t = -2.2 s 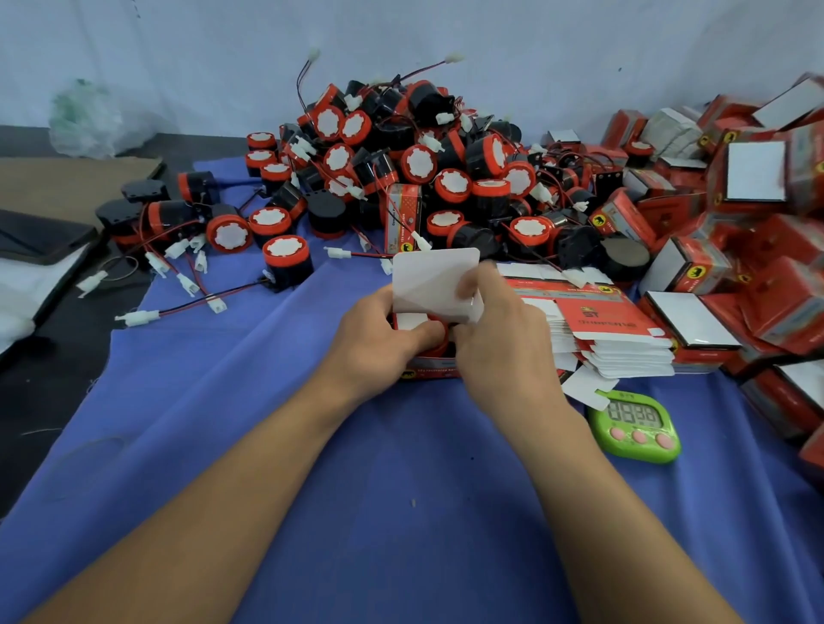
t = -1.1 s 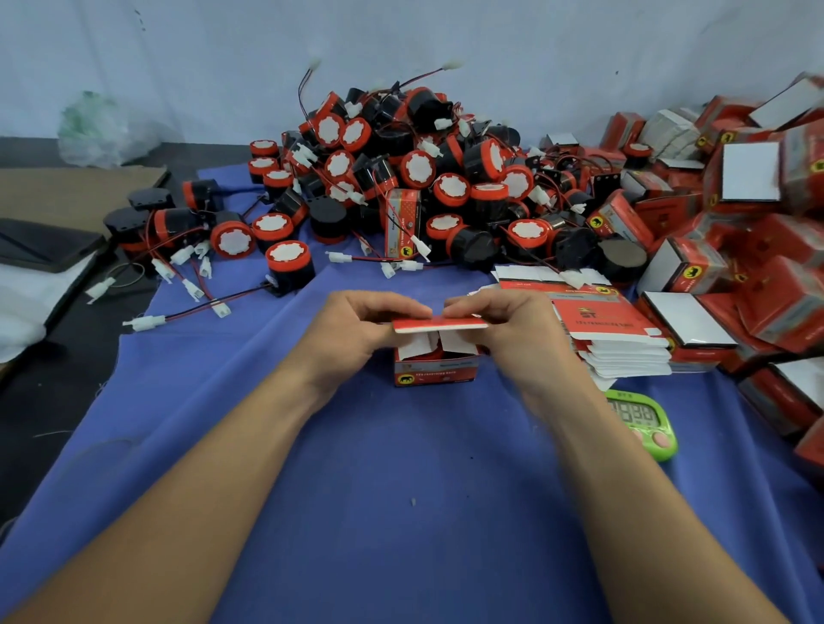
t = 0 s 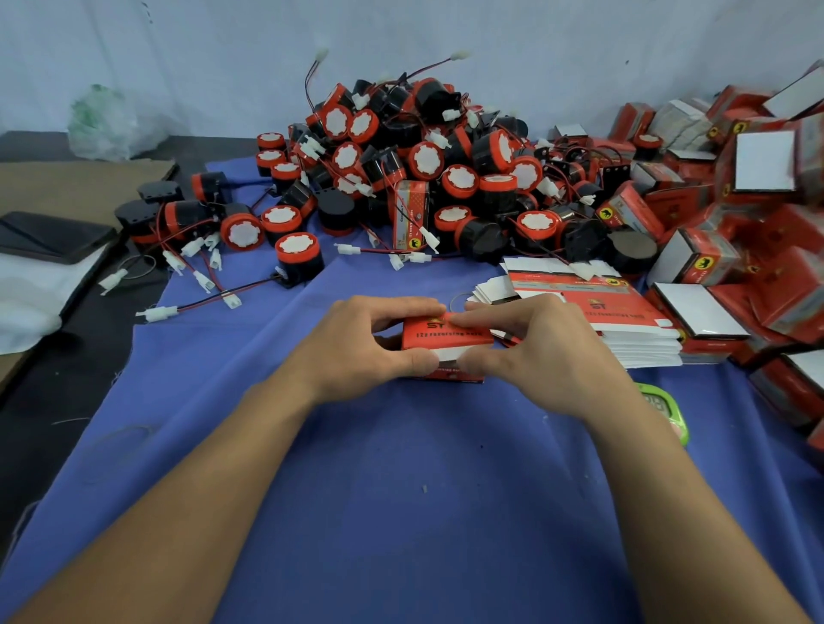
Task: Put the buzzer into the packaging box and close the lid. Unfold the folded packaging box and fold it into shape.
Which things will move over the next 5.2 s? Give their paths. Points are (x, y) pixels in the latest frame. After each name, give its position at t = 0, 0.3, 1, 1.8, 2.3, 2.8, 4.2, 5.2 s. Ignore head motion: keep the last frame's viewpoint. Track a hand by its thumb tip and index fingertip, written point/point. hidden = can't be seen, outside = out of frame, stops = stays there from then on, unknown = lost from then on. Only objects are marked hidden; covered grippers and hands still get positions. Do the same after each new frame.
red and white packaging box: (445, 347) (449, 349) (447, 345) (461, 345) (455, 345) (459, 346) (466, 347) outside
red and white packaging box: (588, 297) (588, 297) (588, 297) (588, 297) (588, 297) (588, 297) (588, 297) (568, 290)
left hand: (438, 359)/(445, 308) (433, 330)/(447, 307) (447, 369)/(447, 298) (462, 369)/(449, 298) (447, 329)/(458, 304) (448, 336)/(462, 316) (462, 333)/(462, 292) (421, 308)/(427, 281)
right hand: (459, 356)/(452, 311) (460, 338)/(456, 313) (476, 329)/(463, 313) (480, 337)/(473, 311) (477, 339)/(465, 315) (488, 346)/(468, 328) (483, 336)/(490, 306) (549, 328)/(573, 318)

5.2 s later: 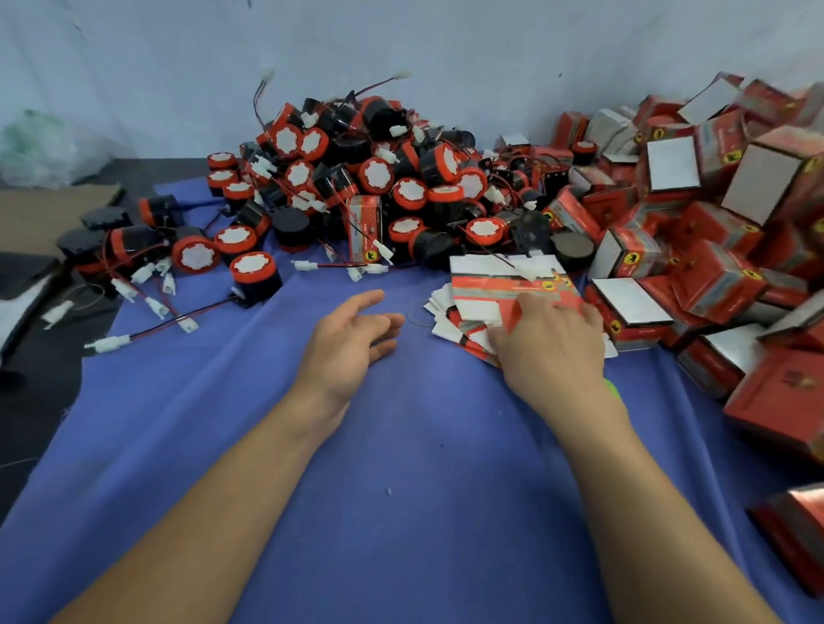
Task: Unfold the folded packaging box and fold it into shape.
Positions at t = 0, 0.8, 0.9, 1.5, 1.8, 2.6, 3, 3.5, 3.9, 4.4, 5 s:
red and white packaging box: (515, 291) (441, 307) (436, 293) (399, 292) (397, 300) (424, 313) (457, 328) (423, 320) (400, 326) (414, 341) (437, 334)
left hand: (378, 318)/(383, 291) (388, 313)/(414, 313) (389, 315)/(407, 310) (355, 307)/(392, 298) (386, 319)/(403, 319) (408, 337)/(385, 244) (445, 359)/(433, 288) (422, 315)/(411, 299) (387, 320)/(397, 299) (401, 315)/(412, 299) (421, 325)/(433, 288)
right hand: (500, 327)/(522, 316) (503, 313)/(510, 277) (512, 319)/(502, 281) (403, 355)/(407, 281) (394, 364)/(391, 313) (469, 338)/(436, 305) (498, 322)/(478, 305) (499, 283)/(437, 294) (421, 340)/(417, 313) (438, 323)/(421, 303) (462, 316)/(444, 320)

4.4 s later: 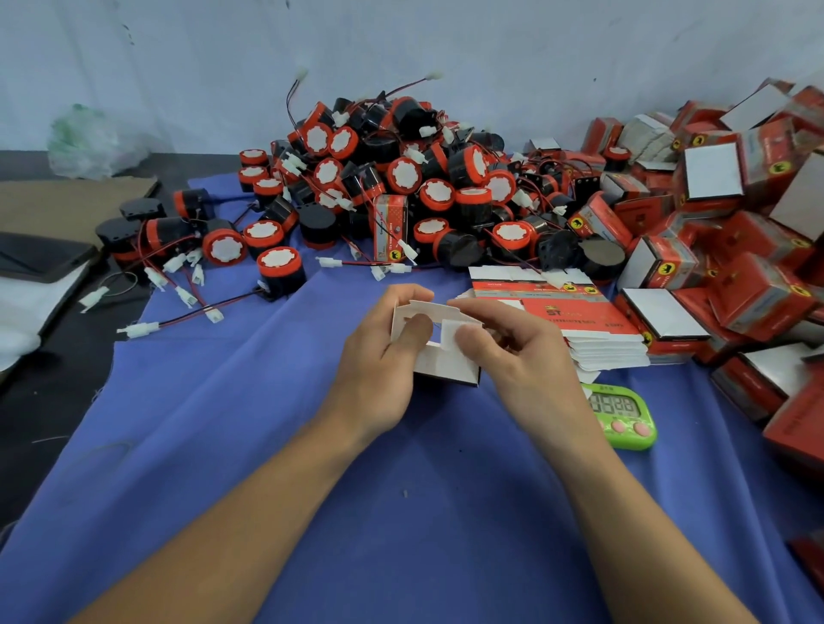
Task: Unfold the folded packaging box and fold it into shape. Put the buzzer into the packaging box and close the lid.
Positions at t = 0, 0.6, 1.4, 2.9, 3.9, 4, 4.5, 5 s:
red and white packaging box: (436, 342) (459, 336) (455, 350) (381, 323) (390, 309) stops
red and black wired buzzer: (512, 239) (512, 239) (512, 239) (512, 239) (557, 196) (584, 205) (544, 110) (530, 241)
left hand: (424, 316)/(436, 300) (444, 327)/(458, 289) (445, 338)/(454, 283) (365, 293)/(348, 269) (388, 361)/(385, 299) stops
right hand: (462, 326)/(445, 304) (486, 320)/(467, 323) (462, 338)/(471, 307) (411, 333)/(428, 281) (557, 216)/(582, 184) (582, 228)/(599, 203) (556, 137)/(555, 106) (523, 211)/(504, 233)

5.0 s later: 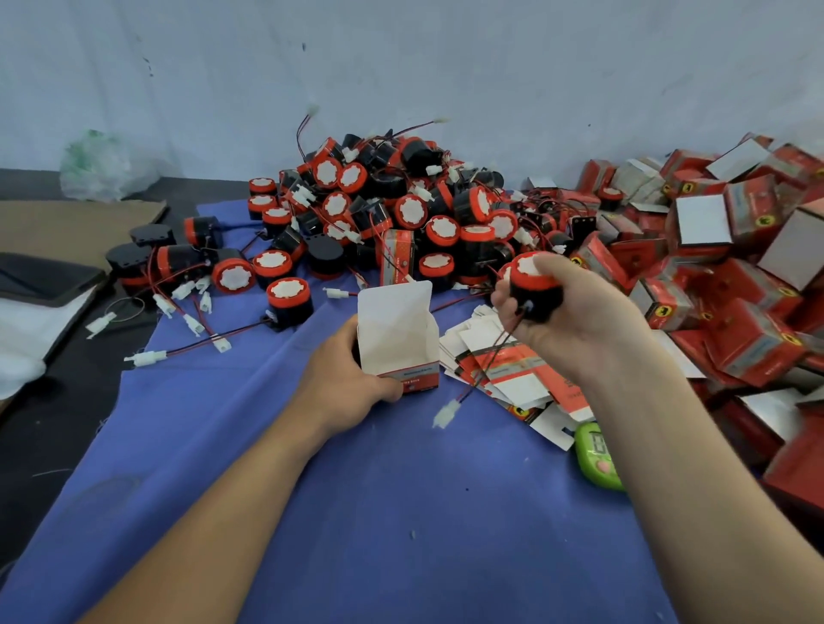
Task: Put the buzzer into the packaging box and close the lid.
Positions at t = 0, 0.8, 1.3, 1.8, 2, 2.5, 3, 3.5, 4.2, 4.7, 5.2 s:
red and white packaging box: (399, 341) (395, 338) (404, 344) (400, 342) (402, 345) (400, 350) (404, 349) (400, 351) (399, 346) (406, 355) (409, 356)
red and black wired buzzer: (536, 284) (390, 355) (401, 362) (389, 358) (388, 357) (389, 356) (388, 357) (388, 357) (386, 355) (396, 360) (400, 364)
left hand: (400, 392)/(391, 329) (409, 397)/(406, 327) (409, 404)/(411, 324) (411, 367)/(402, 322) (409, 361)/(399, 331) (408, 362)/(405, 327) (408, 361)/(399, 330) (409, 365)/(403, 329) (406, 359)/(403, 328) (415, 379)/(414, 339) (417, 378)/(418, 342)
right hand: (529, 255)/(510, 274) (388, 329)/(395, 337) (412, 352)/(425, 351) (419, 372)/(411, 361) (459, 367)/(460, 310) (440, 328)/(429, 330) (461, 307)/(474, 298) (420, 337)/(409, 363) (433, 361)/(412, 361) (440, 352)/(424, 350) (444, 365)/(429, 363)

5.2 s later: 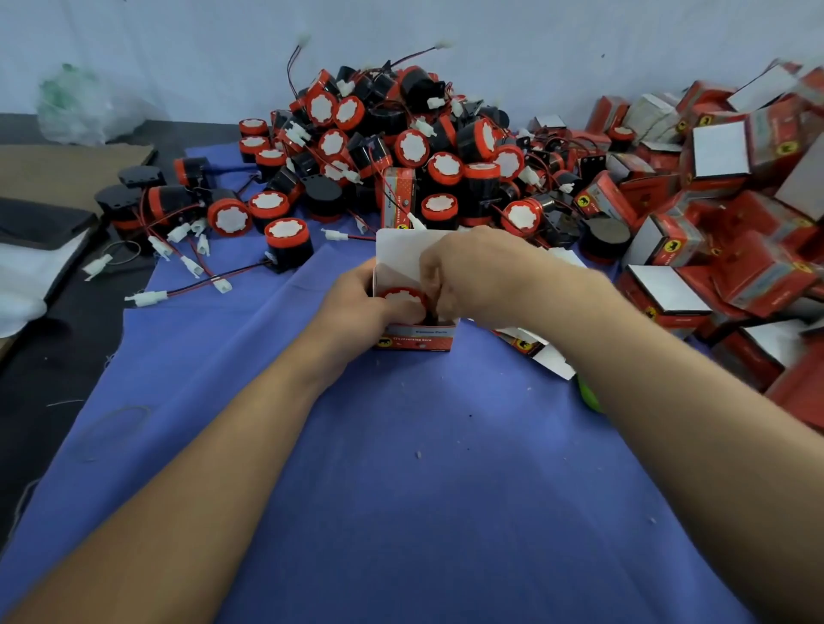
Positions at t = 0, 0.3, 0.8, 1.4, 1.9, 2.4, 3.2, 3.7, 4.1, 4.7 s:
red and white packaging box: (413, 292) (412, 290) (415, 293) (412, 289) (425, 296) (424, 297) (422, 300) (425, 295) (413, 302) (421, 313)
red and black wired buzzer: (404, 301) (402, 298) (404, 300) (404, 300) (409, 304) (411, 311) (406, 313) (411, 306) (408, 312) (405, 320)
left hand: (422, 314)/(422, 278) (420, 308)/(421, 272) (420, 312)/(418, 272) (426, 310)/(420, 271) (423, 310)/(432, 271) (414, 304)/(426, 265) (408, 302)/(427, 275) (453, 322)/(419, 253) (414, 296)/(389, 255) (391, 302)/(431, 282)
right hand: (449, 299)/(433, 299) (453, 284)/(443, 291) (457, 279)/(433, 275) (454, 281)/(447, 278) (452, 291)/(448, 286) (434, 301)/(456, 283) (436, 310)/(431, 282) (456, 299)/(438, 306) (431, 306)/(415, 303) (431, 314)/(425, 290)

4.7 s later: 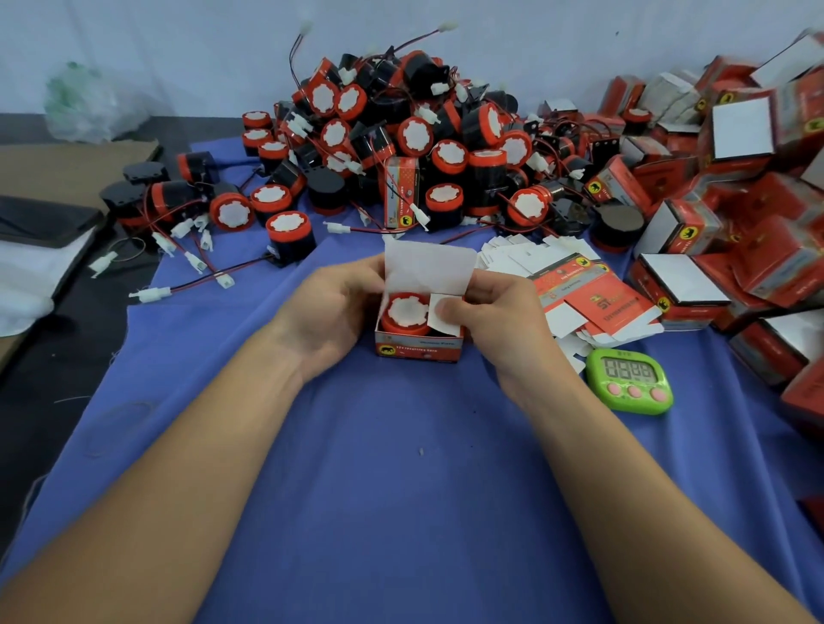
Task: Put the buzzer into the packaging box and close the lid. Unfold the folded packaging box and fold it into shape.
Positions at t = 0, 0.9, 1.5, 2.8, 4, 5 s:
red and white packaging box: (424, 306) (428, 325) (429, 330) (660, 70) (778, 183) (778, 183)
red and white packaging box: (587, 296) (587, 296) (587, 296) (587, 296) (511, 274) (466, 255)
left hand: (392, 295)/(433, 274) (416, 342)/(428, 305) (414, 305)/(432, 305) (360, 240)/(373, 238) (434, 278)/(462, 269) (412, 258)/(429, 244)
right hand: (434, 307)/(427, 283) (445, 336)/(425, 289) (459, 310)/(430, 297) (598, 189)/(596, 181) (524, 298)/(488, 276) (503, 283)/(479, 277)

